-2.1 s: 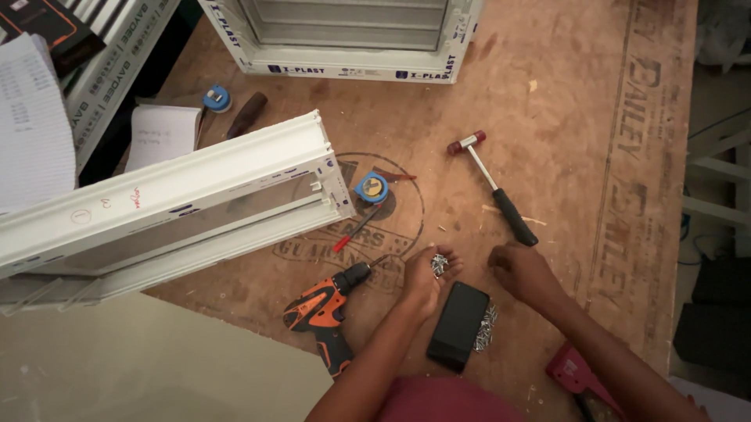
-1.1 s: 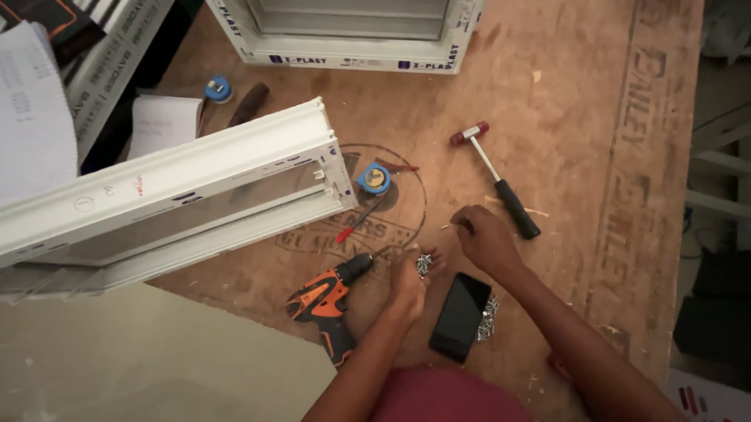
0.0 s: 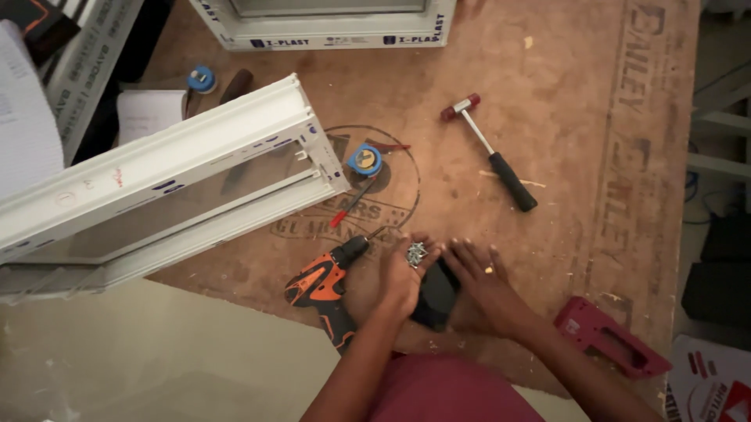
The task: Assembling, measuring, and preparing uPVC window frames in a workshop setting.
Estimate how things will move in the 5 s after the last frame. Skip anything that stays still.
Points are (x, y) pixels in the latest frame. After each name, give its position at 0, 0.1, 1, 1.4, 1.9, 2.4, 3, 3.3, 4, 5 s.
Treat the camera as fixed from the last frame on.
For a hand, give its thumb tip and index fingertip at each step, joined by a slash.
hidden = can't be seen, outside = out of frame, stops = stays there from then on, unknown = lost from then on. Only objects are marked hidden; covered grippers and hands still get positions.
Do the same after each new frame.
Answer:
handful of silver screws: (415, 253) (410, 251) (413, 262) (416, 267) (425, 269) (426, 269) (428, 267) (436, 273) (535, 313) outside
bunch of silver screws: hidden hidden hidden hidden hidden (544, 265) (538, 280) (545, 283) (633, 341) outside
left hand: (407, 236)/(425, 238) (400, 233)/(419, 237) (402, 244)/(419, 244) (405, 248)/(424, 249) (416, 248)/(435, 251) (417, 249)/(435, 252) (421, 243)/(434, 254) (431, 242)/(442, 258) (533, 276)/(542, 300) outside
right hand: (460, 324)/(453, 249) (472, 289)/(478, 243) (476, 300)/(487, 298) (476, 306)/(489, 304) (476, 306)/(491, 305) (547, 239)/(538, 246) (531, 261)/(524, 275) (551, 260)/(532, 271) (632, 312)/(614, 327) outside

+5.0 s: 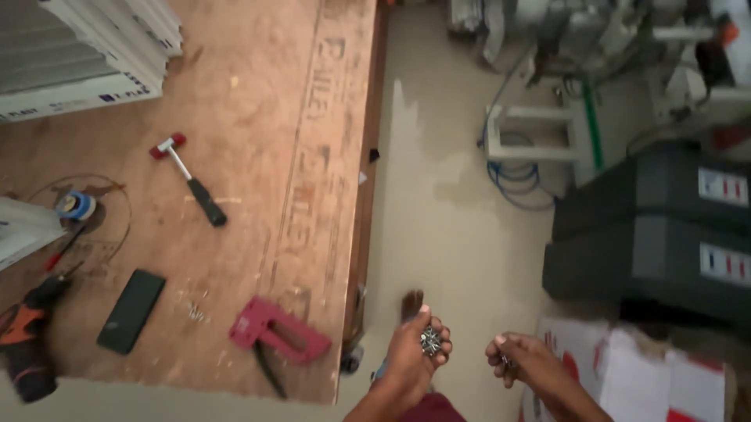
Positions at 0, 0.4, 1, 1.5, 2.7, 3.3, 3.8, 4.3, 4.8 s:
handful of silver screws: (429, 341) (400, 195) (365, 35) outside outside outside outside outside outside
bunch of silver screws: (506, 361) (467, 225) (419, 53) outside outside outside hidden hidden hidden
left hand: (424, 307)/(436, 326) (391, 174)/(403, 182) (356, 26)/(364, 21) outside outside outside outside outside outside
right hand: (499, 336)/(493, 356) (459, 205)/(454, 222) (410, 40)/(408, 58) outside outside outside outside outside outside

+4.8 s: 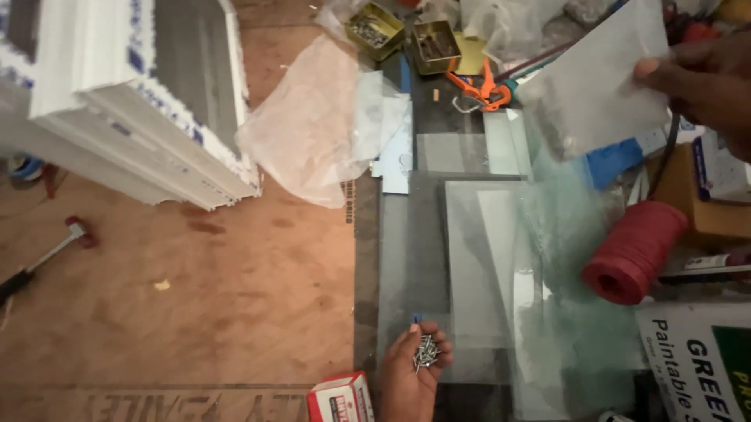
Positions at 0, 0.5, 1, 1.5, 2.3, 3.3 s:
handful of silver screws: (425, 352) (423, 356) (414, 357) (408, 352) (437, 346) (403, 341)
small flat plastic pouch: (596, 84) (461, 271) (426, 298) (418, 300) (439, 291) (439, 291)
large translucent plastic bag: (315, 120) (315, 120) (315, 120) (315, 120) (315, 120) (364, 178)
left hand: (411, 330)/(428, 328) (411, 333)/(430, 334) (400, 336)/(418, 335) (397, 329)/(414, 329) (431, 323)/(446, 320) (392, 319)/(410, 316)
right hand: (639, 72)/(636, 83) (473, 248)/(483, 263) (454, 295)/(461, 309) (435, 305)/(453, 317) (477, 222)/(483, 220) (443, 200)/(447, 198)

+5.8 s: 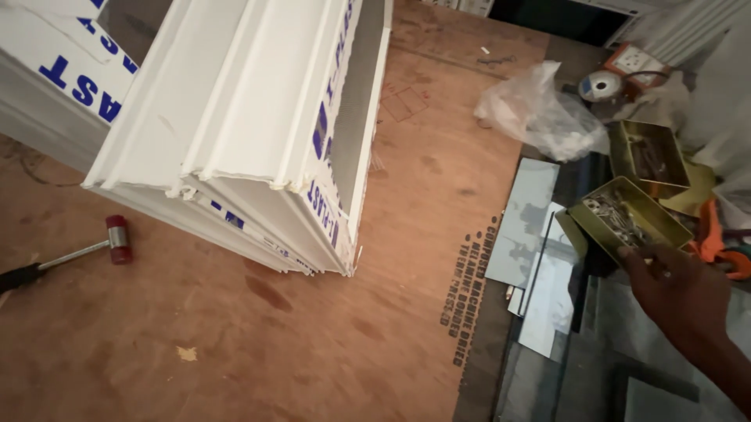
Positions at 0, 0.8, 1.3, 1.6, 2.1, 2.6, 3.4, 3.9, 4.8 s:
crumpled clear plastic bag: (540, 113) (487, 106) (425, 393) outside outside outside outside outside outside
olive-gold tin of silver hardware: (629, 223) outside stops
right hand: (626, 255)/(645, 257) (516, 173)/(511, 162) outside/(461, 407) outside outside outside outside outside outside

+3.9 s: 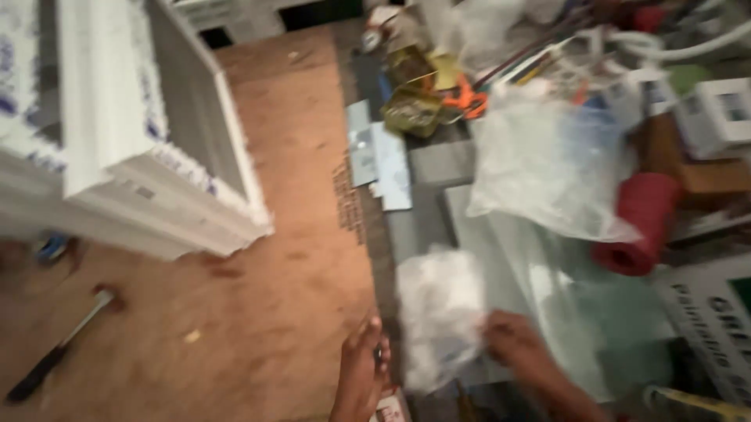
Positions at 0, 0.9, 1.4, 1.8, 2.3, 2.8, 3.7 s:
crumpled clear plastic bag: (441, 314) (494, 342) (508, 325) (506, 315) (523, 315) (554, 312) (483, 278)
left hand: (376, 322)/(386, 324) (440, 337)/(440, 344) (462, 336)/(462, 317) (452, 303)/(447, 287) (493, 340)/(483, 337) (494, 391)/(483, 388) (400, 336)/(410, 328)
right hand: (481, 328)/(480, 345) (546, 350)/(542, 343) (487, 340)/(484, 332) (473, 331)/(480, 299) (511, 309)/(509, 308) (554, 275)/(543, 270) (481, 319)/(480, 336)

